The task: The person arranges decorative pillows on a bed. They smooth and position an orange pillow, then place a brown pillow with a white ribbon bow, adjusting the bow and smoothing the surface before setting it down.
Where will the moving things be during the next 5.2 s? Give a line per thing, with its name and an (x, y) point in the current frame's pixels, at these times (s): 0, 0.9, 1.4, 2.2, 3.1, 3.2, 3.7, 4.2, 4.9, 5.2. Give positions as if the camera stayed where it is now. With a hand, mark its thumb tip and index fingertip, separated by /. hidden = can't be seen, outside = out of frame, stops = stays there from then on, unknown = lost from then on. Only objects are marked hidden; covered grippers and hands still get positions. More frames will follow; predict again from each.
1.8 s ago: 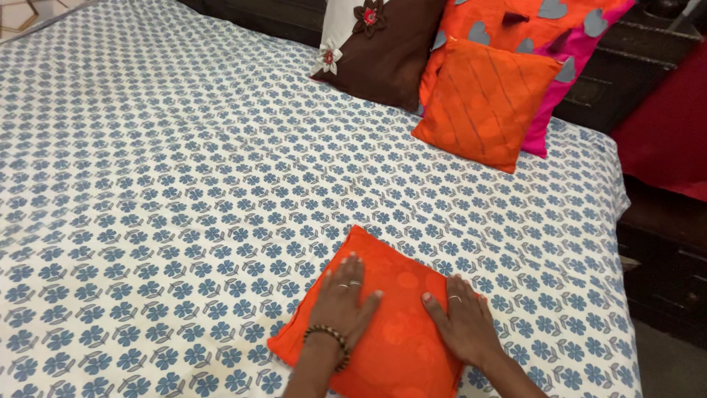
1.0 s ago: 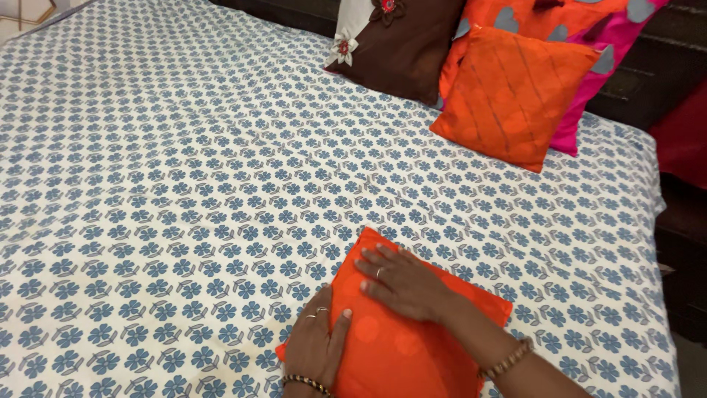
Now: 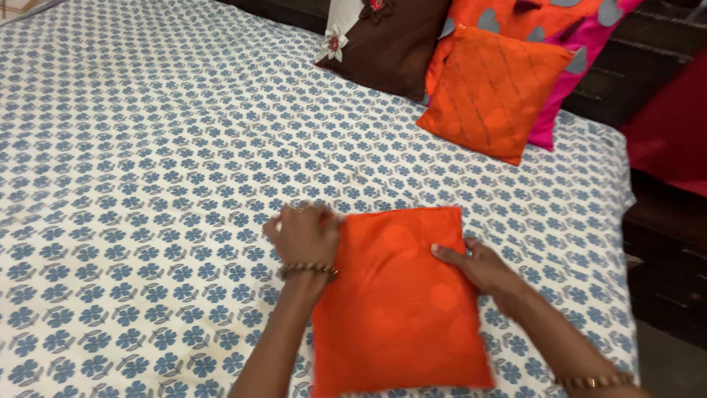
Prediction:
small orange striped pillow: (395, 298) (387, 303) (389, 304) (382, 301) (376, 306) (370, 315) (375, 317) (370, 319) (382, 307) (428, 261)
left hand: (335, 216)/(333, 219) (377, 309)/(340, 281) (335, 322)/(303, 307) (303, 305)/(284, 306) (287, 247)/(253, 242) (312, 236)/(277, 227) (365, 289)/(346, 256) (333, 292)/(304, 264) (324, 298)/(294, 279) (320, 269)/(307, 261)
right hand: (433, 246)/(462, 245) (404, 292)/(412, 259) (404, 292)/(413, 260) (377, 279)/(397, 246) (433, 283)/(454, 300) (446, 277)/(462, 288) (377, 262)/(379, 239) (410, 268)/(420, 246) (423, 278)/(427, 283) (430, 236)/(448, 221)

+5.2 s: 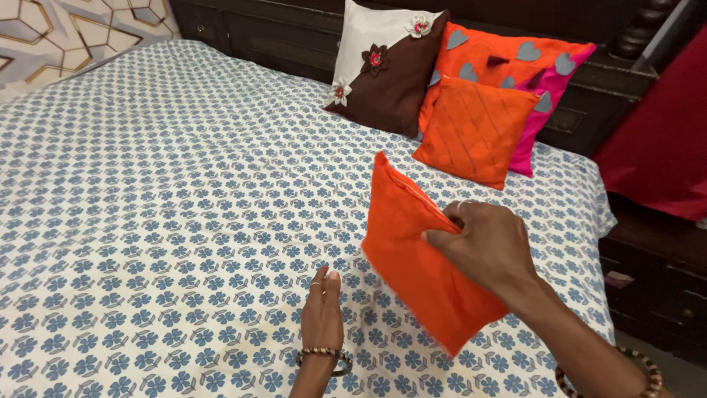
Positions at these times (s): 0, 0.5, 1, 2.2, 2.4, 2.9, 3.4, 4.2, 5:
small orange striped pillow: (425, 260) (388, 324) (378, 323) (382, 323) (381, 325) (381, 312) (378, 297) (376, 298) (352, 306)
left hand: (335, 272)/(322, 269) (338, 287)/(325, 301) (327, 292)/(304, 264) (355, 278)/(330, 263) (338, 288)/(314, 276) (317, 285)/(307, 270) (394, 312)/(389, 282) (366, 332)/(335, 291) (279, 299)/(260, 293)
right hand: (426, 239)/(441, 227) (373, 286)/(377, 269) (401, 287)/(413, 283) (383, 270)/(402, 253) (392, 275)/(411, 256) (435, 272)/(432, 284) (400, 305)/(400, 281) (399, 351)/(421, 306) (405, 374)/(407, 352)

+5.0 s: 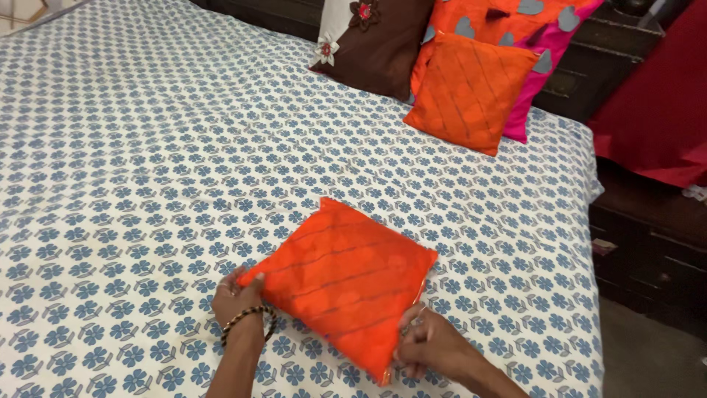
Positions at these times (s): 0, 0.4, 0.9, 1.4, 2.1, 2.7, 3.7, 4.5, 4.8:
small orange striped pillow: (342, 283) (339, 281) (339, 284) (361, 268) (358, 269) (369, 235) (391, 255) (363, 258) (376, 256)
left hand: (265, 279)/(245, 273) (354, 278)/(339, 245) (289, 285)/(245, 304) (286, 234)/(290, 234) (285, 248)/(283, 253) (320, 219)/(310, 230) (312, 213)/(312, 216) (324, 259)/(311, 258) (325, 249)/(306, 244)
right hand: (399, 350)/(400, 328) (357, 284)/(361, 252) (380, 241)/(397, 230) (429, 214)/(410, 218) (419, 224)/(411, 215) (453, 209)/(448, 214) (462, 216)/(442, 223) (412, 221)/(408, 217) (460, 197)/(451, 202)

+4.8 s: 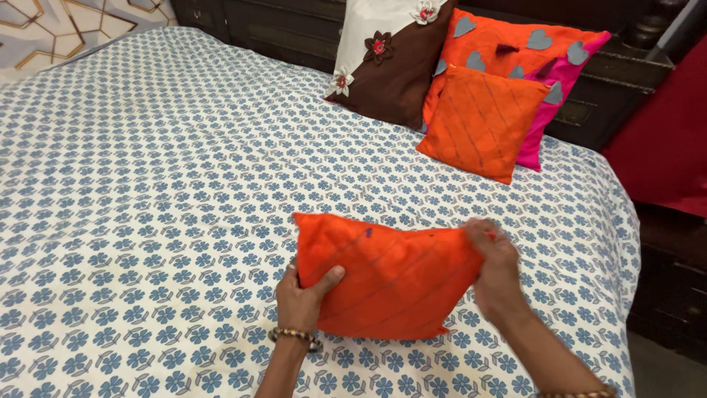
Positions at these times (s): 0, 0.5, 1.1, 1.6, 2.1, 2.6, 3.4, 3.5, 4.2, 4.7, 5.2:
small orange striped pillow: (389, 279) (419, 284) (427, 264) (405, 272) (418, 290) (409, 287) (394, 285) (394, 288) (391, 295) (394, 295) (402, 296)
left hand: (340, 269)/(321, 263) (381, 265)/(361, 246) (356, 211)/(350, 203) (358, 261)/(337, 241) (393, 275)/(380, 255) (336, 221)/(340, 248) (371, 243)/(346, 250) (354, 243)/(334, 260) (357, 284)/(340, 291) (323, 264)/(300, 271) (333, 260)/(318, 294)
right hand: (472, 224)/(463, 228) (420, 266)/(433, 241) (487, 232)/(463, 245) (468, 251)/(462, 239) (457, 259)/(454, 241) (477, 228)/(465, 248) (416, 265)/(431, 266) (420, 255)/(442, 253) (431, 273)/(449, 270) (462, 269)/(485, 273) (451, 240)/(478, 211)

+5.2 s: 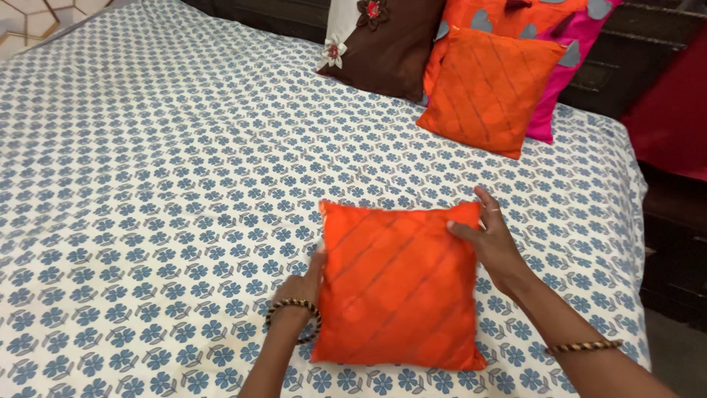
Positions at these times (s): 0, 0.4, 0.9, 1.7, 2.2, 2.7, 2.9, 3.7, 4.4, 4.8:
small orange striped pillow: (400, 285) (389, 288) (389, 305) (373, 299) (375, 292) (375, 289) (373, 292) (376, 263) (379, 267) (387, 274)
left hand: (325, 250)/(312, 286) (330, 246)/(314, 265) (316, 262)/(306, 284) (281, 258)/(263, 253) (307, 255)/(292, 262) (285, 281)/(277, 286) (319, 264)/(299, 276) (323, 244)/(325, 239) (338, 269)/(329, 260) (349, 272)/(341, 268)
right hand: (449, 224)/(479, 191) (433, 258)/(456, 259) (419, 259)/(441, 256) (426, 215)/(439, 192) (425, 269)/(447, 272) (449, 239)/(462, 235) (430, 245)/(445, 242) (439, 223)/(438, 211) (428, 273)/(431, 252) (423, 284)/(436, 263)

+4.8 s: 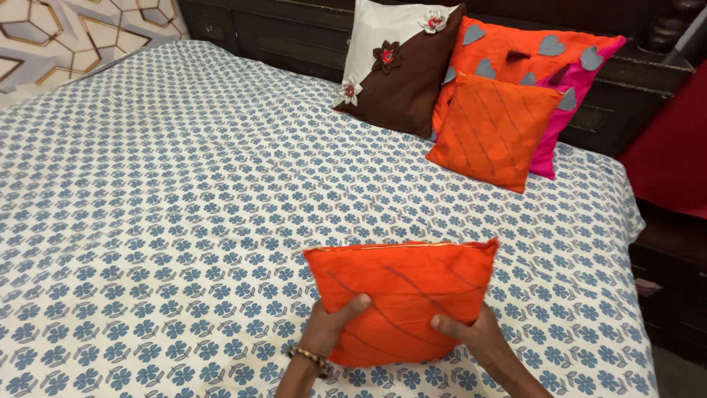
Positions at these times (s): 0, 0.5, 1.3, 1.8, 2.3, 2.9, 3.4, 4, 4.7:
small orange striped pillow: (400, 303) (393, 303) (503, 188) (525, 146) (469, 92) (409, 124) (408, 95) (403, 108) (406, 104)
left hand: (364, 299)/(355, 294) (358, 302)/(338, 301) (457, 147)/(440, 154) (496, 103)/(470, 114) (424, 66)/(407, 82) (384, 104)/(374, 113) (369, 110)/(353, 127) (364, 131)/(353, 145) (365, 138)/(354, 151)
right hand: (436, 315)/(448, 294) (423, 315)/(429, 294) (552, 185)/(537, 164) (628, 112)/(602, 124) (529, 57)/(521, 45) (433, 91)/(437, 99) (419, 59)/(421, 66) (410, 68)/(415, 74) (426, 95)/(469, 79)

